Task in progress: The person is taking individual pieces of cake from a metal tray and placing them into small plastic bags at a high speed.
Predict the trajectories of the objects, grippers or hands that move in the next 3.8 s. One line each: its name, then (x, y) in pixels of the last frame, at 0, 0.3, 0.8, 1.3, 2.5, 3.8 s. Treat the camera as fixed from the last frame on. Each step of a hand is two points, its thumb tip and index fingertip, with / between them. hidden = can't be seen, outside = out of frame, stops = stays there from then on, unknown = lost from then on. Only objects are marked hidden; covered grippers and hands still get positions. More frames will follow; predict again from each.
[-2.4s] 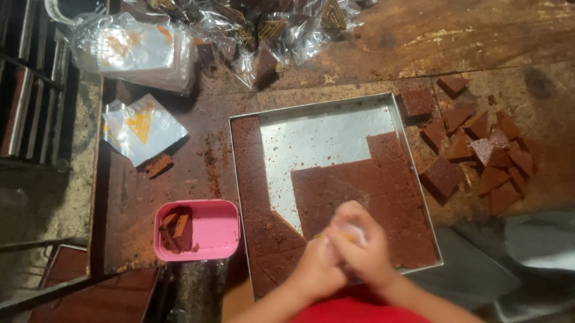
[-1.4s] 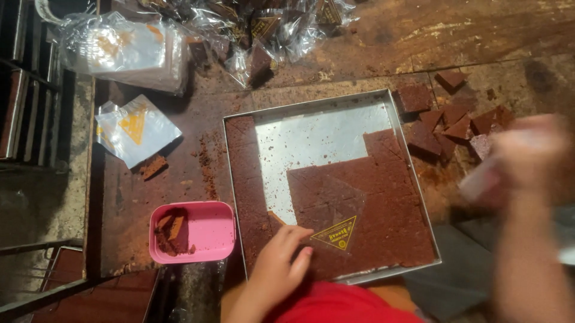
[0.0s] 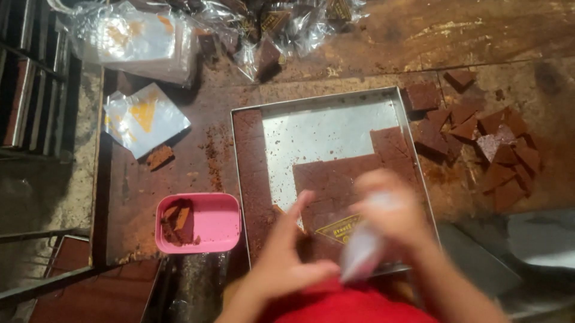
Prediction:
stack of clear plastic bags with yellow logo: (364, 244) (291, 247) (213, 242) (213, 226) (203, 225) (203, 225)
single clear plastic bag with yellow logo: (336, 220) (336, 220) (336, 220) (336, 220) (241, 255) hidden
left hand: (315, 249)/(296, 198) (299, 260)/(314, 234) (233, 268)/(226, 206) (219, 246)/(215, 239) (239, 247)/(238, 246) (217, 233)/(228, 212)
right hand: (373, 198)/(384, 180) (297, 197)/(283, 175) (269, 241)/(256, 215) (257, 216)/(255, 203) (279, 236)/(279, 203) (314, 169)/(309, 146)

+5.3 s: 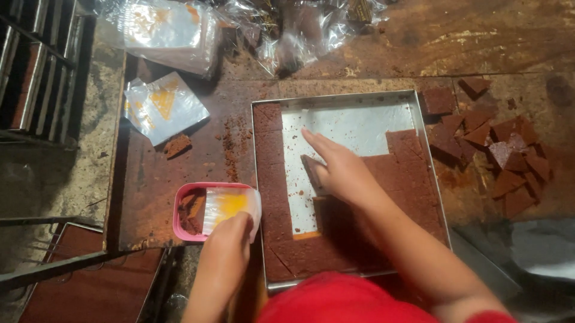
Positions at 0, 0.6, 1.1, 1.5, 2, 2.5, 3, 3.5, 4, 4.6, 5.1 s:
triangular brown cake piece: (314, 172) (273, 203) (302, 89) hidden hidden hidden hidden hidden hidden hidden hidden
triangular brown cake piece: hidden hidden (335, 209) (330, 204) (287, 211) (307, 33) hidden hidden hidden hidden hidden
triangular brown cake piece: hidden hidden (326, 210) (326, 210) (326, 210) (326, 210) (301, 203) (331, 185) hidden hidden hidden
triangular brown cake piece: hidden (358, 167) (358, 167) (358, 167) (358, 167) (358, 167) (358, 167) (354, 166) (351, 165) (273, 177) hidden
left hand: (245, 234)/(248, 226) (264, 218)/(268, 184) (247, 229)/(252, 221) (245, 229)/(249, 224) (280, 225)/(285, 188) (243, 233)/(250, 213) (250, 224)/(260, 198) (270, 230)/(279, 210) (238, 229)/(242, 222) (287, 219)/(290, 185) (245, 226)/(242, 230)
right hand: (323, 170)/(303, 126) (305, 233)/(269, 203) (345, 194)/(321, 158) (333, 211)/(325, 197) (307, 233)/(285, 203) (336, 183)/(330, 142) (315, 215)/(301, 201) (338, 198)/(317, 184) (352, 178)/(348, 166) (312, 230)/(291, 207) (344, 182)/(340, 145)

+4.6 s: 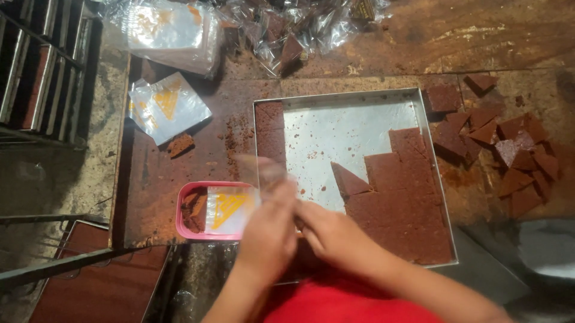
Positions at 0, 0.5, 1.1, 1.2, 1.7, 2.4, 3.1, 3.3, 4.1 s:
triangular brown cake piece: (348, 181) (341, 178) (287, 206) (289, 198) (321, 132) (363, 47) stops
triangular brown cake piece: (386, 164) (386, 164) (386, 164) (386, 164) (387, 164) (292, 208) (314, 108) hidden hidden
triangular brown cake piece: (376, 179) (376, 179) (376, 179) (376, 179) (376, 179) (376, 179) (376, 175) (376, 173) (320, 220)
left hand: (286, 219)/(289, 184) (246, 225)/(243, 229) (274, 219)/(278, 182) (300, 234)/(317, 208) (246, 230)/(240, 227) (282, 214)/(284, 177) (252, 228)/(249, 201) (241, 227)/(242, 228) (299, 239)/(310, 216)
right hand: (312, 229)/(291, 206) (345, 181)/(341, 144) (306, 227)/(274, 198) (305, 214)/(287, 193) (391, 171)/(384, 151) (318, 230)/(288, 194) (365, 190)/(331, 165) (377, 187)/(378, 152) (328, 218)/(304, 199)

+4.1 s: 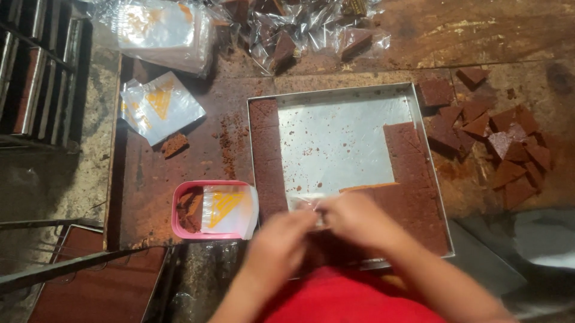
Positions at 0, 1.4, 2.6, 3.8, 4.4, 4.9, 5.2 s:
triangular brown cake piece: hidden (338, 62) (389, 26) stops
triangular brown cake piece: hidden (351, 214) (351, 214) (350, 207) (292, 213) hidden hidden
triangular brown cake piece: hidden (403, 134) (403, 134) (403, 134) (403, 134) (402, 129) (384, 129)
left hand: (295, 235)/(305, 211) (237, 226)/(247, 209) (242, 223)/(253, 210) (237, 231)/(240, 219) (284, 222)/(290, 188) (243, 231)/(238, 234) (241, 225)/(248, 207)
right hand: (324, 213)/(300, 195) (366, 189)/(355, 151) (363, 201)/(342, 162) (344, 197)/(343, 157) (319, 227)/(285, 203) (394, 133)/(377, 122) (383, 146)/(386, 137)

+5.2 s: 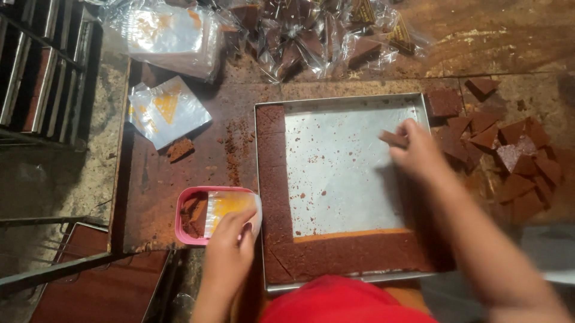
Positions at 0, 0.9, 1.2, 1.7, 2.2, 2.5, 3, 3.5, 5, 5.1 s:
triangular brown cake piece: (400, 157) (395, 148) (385, 156) (317, 194) hidden hidden hidden hidden hidden hidden
triangular brown cake piece: hidden hidden hidden (421, 177) (417, 180) (382, 171) (317, 195) hidden hidden hidden
triangular brown cake piece: hidden hidden hidden hidden hidden hidden (430, 214) hidden (416, 199) (390, 191)
left hand: (247, 232)/(254, 214) (243, 231)/(238, 234) (244, 224)/(248, 211) (316, 233)/(331, 209) (243, 235)/(236, 233) (253, 223)/(260, 208) (310, 236)/(327, 212) (232, 232)/(233, 230) (240, 230)/(246, 218) (259, 223)/(265, 201)
right hand: (392, 156)/(395, 148) (391, 152)/(390, 121) (381, 170)/(389, 152) (331, 216)/(314, 194) (420, 191)/(416, 167) (376, 183)/(386, 168) (331, 213)/(324, 214) (403, 204)/(397, 184) (416, 216)/(417, 203) (394, 209)/(399, 191)

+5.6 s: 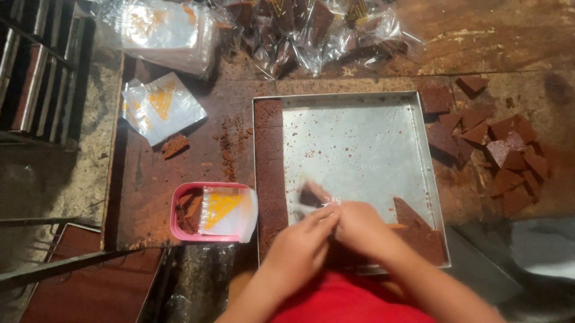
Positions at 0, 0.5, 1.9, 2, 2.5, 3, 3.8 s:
triangular brown cake piece: (429, 244) hidden (414, 231) (394, 207) (299, 202) (303, 195) (312, 33)
left hand: (319, 235)/(333, 210) (225, 228)/(227, 225) (234, 225)/(238, 217) (252, 221)/(261, 197) (322, 238)/(335, 205) (269, 207)/(266, 178) (244, 227)/(245, 208)
right hand: (325, 217)/(313, 180) (402, 223)/(397, 195) (413, 246)/(408, 228) (389, 229)/(392, 206) (332, 206)/(324, 190) (298, 211)/(294, 192) (366, 185)/(351, 157)

